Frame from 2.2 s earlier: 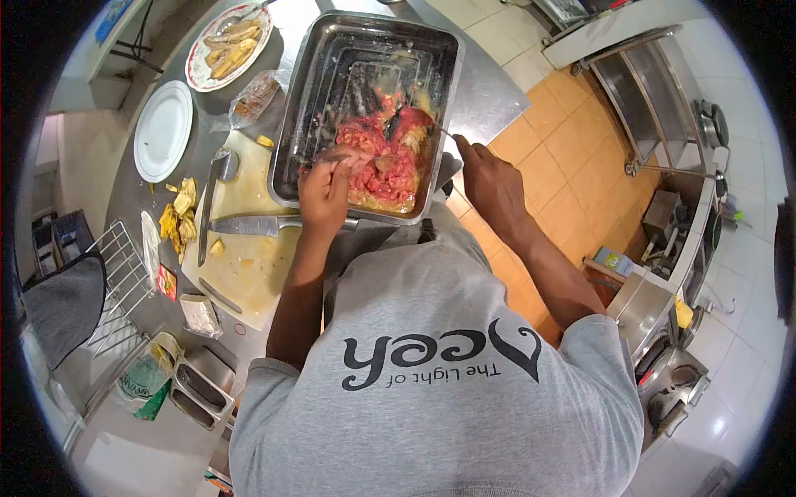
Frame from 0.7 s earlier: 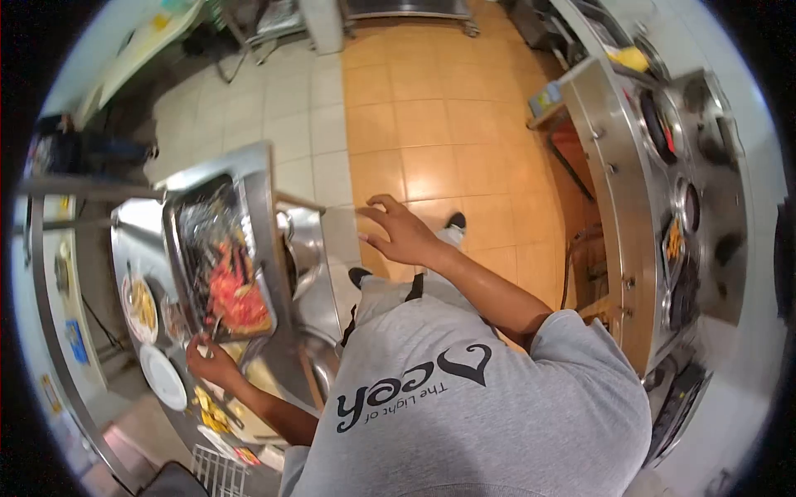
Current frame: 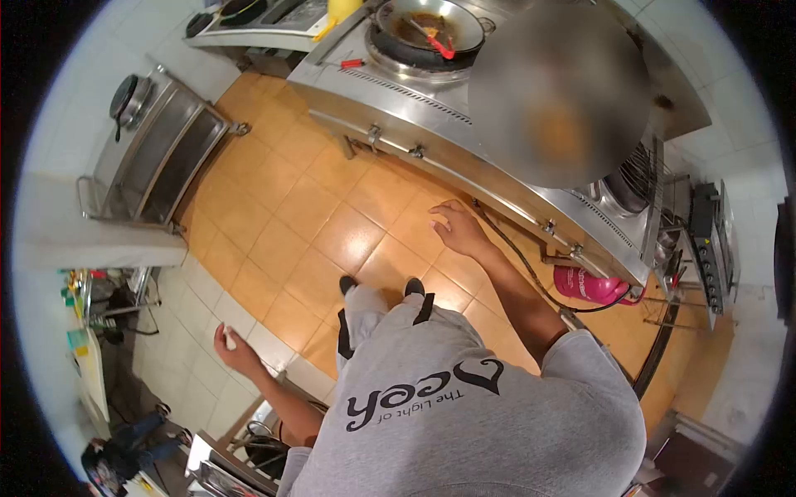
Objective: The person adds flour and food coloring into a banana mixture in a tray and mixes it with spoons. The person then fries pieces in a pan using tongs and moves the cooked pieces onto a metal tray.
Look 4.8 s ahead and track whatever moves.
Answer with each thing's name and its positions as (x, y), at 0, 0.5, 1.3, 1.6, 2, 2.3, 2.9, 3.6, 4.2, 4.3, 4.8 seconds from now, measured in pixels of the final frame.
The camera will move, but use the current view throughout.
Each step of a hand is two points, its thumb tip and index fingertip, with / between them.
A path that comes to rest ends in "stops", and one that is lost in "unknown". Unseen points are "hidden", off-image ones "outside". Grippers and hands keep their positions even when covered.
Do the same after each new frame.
metal tongs with red handles: (433, 40) (434, 34) (448, 32) (452, 33) (444, 21) (452, 25) (440, 30) (445, 31) (453, 37) (452, 34) (455, 41)
dark, burnt fried fritter: (429, 32) (429, 32) (429, 32) (427, 24) (410, 16) (419, 18) stops
left hand: (229, 329)/(221, 326) (287, 120)/(289, 121) (287, 51)/(289, 51) (293, 59)/(294, 59) (295, 60)/(296, 59) (275, 68)/(275, 66) (274, 60)/(274, 58) (291, 49)/(290, 48) (297, 37)/(296, 37) (297, 36)/(297, 35) (296, 43)/(297, 40)
right hand: (433, 226)/(431, 214) (432, 45)/(445, 40) (450, 35)/(459, 38) (459, 28)/(465, 36) (456, 11)/(458, 19) (461, 14)/(464, 22) (441, 14)/(454, 24) (445, 29)/(469, 19) (455, 33)/(472, 15) (457, 34)/(471, 13) (457, 48)/(484, 41)

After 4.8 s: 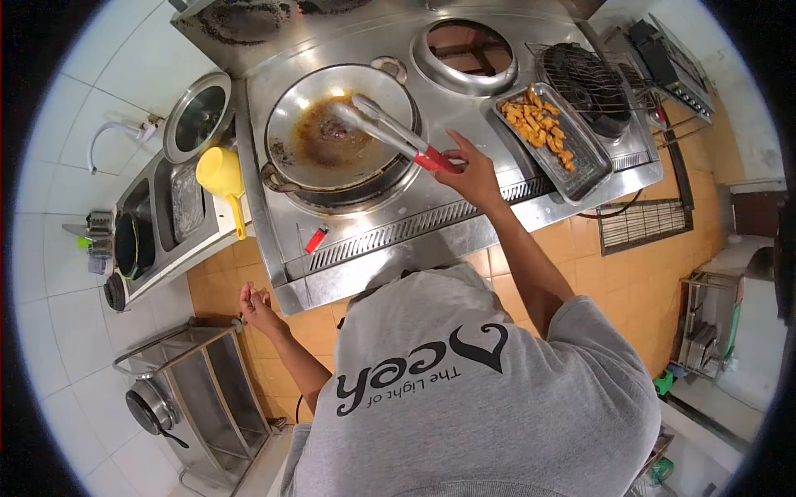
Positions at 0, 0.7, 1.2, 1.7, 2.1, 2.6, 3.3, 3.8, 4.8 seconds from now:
metal tongs with red handles: (398, 135) (391, 141) (389, 129) (382, 134) (373, 131) (382, 151) (373, 173) (377, 163) (388, 133)
dark, burnt fried fritter: (333, 128) (333, 128) (333, 128) (333, 128) (328, 128) (336, 149) (330, 171) (339, 163) (312, 148)
left hand: (252, 290)/(246, 284) (254, 302)/(251, 298) (248, 295)/(244, 289) (252, 286)/(247, 281) (249, 286)/(245, 281) (255, 295)/(248, 288) (261, 292)/(255, 288) (266, 284)/(255, 278) (264, 279)/(257, 277)
right hand: (439, 172)/(450, 129) (440, 166)/(417, 166) (443, 155)/(427, 151) (435, 150)/(421, 120) (413, 143)/(398, 120) (420, 160)/(410, 135) (435, 184)/(411, 171) (434, 175)/(414, 163) (480, 109)/(471, 94)

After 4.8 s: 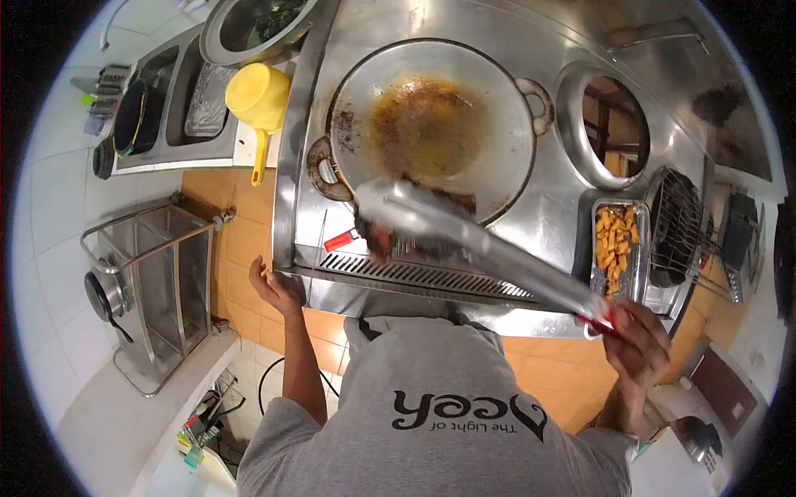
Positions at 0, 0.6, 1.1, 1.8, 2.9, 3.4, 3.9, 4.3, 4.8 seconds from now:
metal tongs with red handles: (504, 258) (524, 374) (583, 275) (635, 317) (640, 306) (630, 323) (540, 318) (544, 292) (536, 291)
dark, burnt fried fritter: (404, 221) (402, 345) (560, 203) (638, 280) (639, 258) (635, 251) stops
metal stove gas knob: hidden hidden hidden hidden (456, 296) (456, 307) (456, 318) hidden hidden
left hand: (269, 274)/(261, 259) (268, 273)/(259, 259) (264, 275)/(259, 261) (307, 346)/(309, 334) (397, 350)/(394, 342) (405, 341)/(403, 335) (447, 297)/(447, 293) (459, 292)/(461, 288) (452, 299)/(454, 295)
right hand: (602, 333)/(611, 333) (633, 418)/(649, 401) (596, 350)/(599, 357) (630, 358)/(642, 352) (642, 343)/(647, 343) (633, 365)/(640, 364) (564, 352)/(572, 347) (558, 341)/(569, 332) (549, 346)/(558, 333)

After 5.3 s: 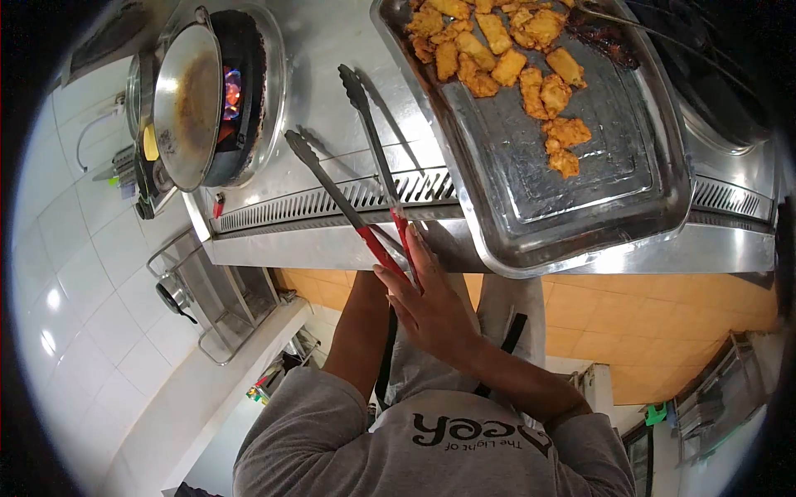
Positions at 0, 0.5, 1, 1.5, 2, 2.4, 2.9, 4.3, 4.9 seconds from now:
metal tongs with red handles: (368, 190) (369, 190) (368, 190) (370, 190) (405, 192) stops
left hand: (357, 232)/(375, 225) (356, 234)/(375, 227) (355, 227)/(374, 221) (352, 230)/(372, 222) (332, 266)/(348, 252) (365, 387)/(366, 376) (382, 419)/(384, 414) outside/(451, 494) (431, 489)/(437, 484)
right hand: (393, 295)/(377, 267) (394, 295)/(377, 267) (398, 295)/(378, 266) (398, 297)/(373, 268) (361, 367)/(339, 360) (311, 432)/(297, 433) (361, 474)/(357, 473) (371, 478)/(367, 476) (379, 472)/(384, 466)

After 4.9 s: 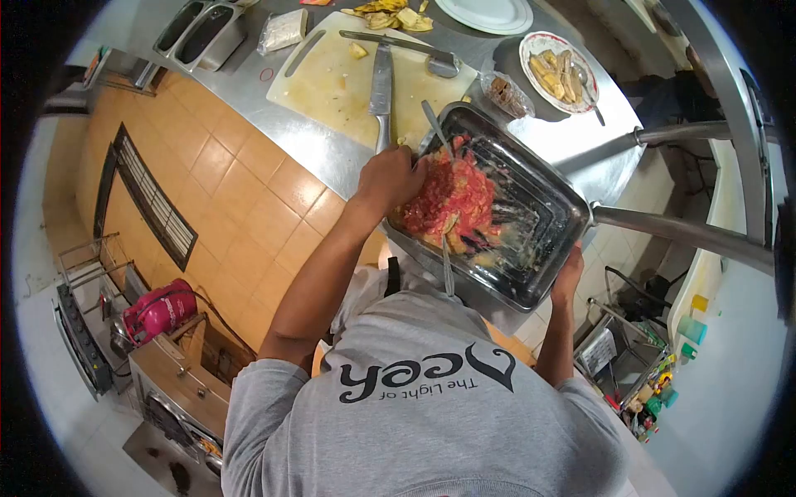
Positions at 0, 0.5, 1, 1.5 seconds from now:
deep steel tray of red banana mixture: (488, 205) (441, 207) (381, 244) (391, 248)
metal spoon: (438, 130) (354, 139) (305, 298) (413, 366)
metal spoon: (448, 256) (424, 286) (441, 278) (456, 231)
left hand: (427, 159)/(407, 164) (325, 194)/(340, 203) (343, 341)/(352, 329) (446, 347)/(438, 333)
right hand: (580, 243)/(562, 235) (574, 206)/(553, 198) (412, 130)/(404, 146) (306, 144)/(320, 171)

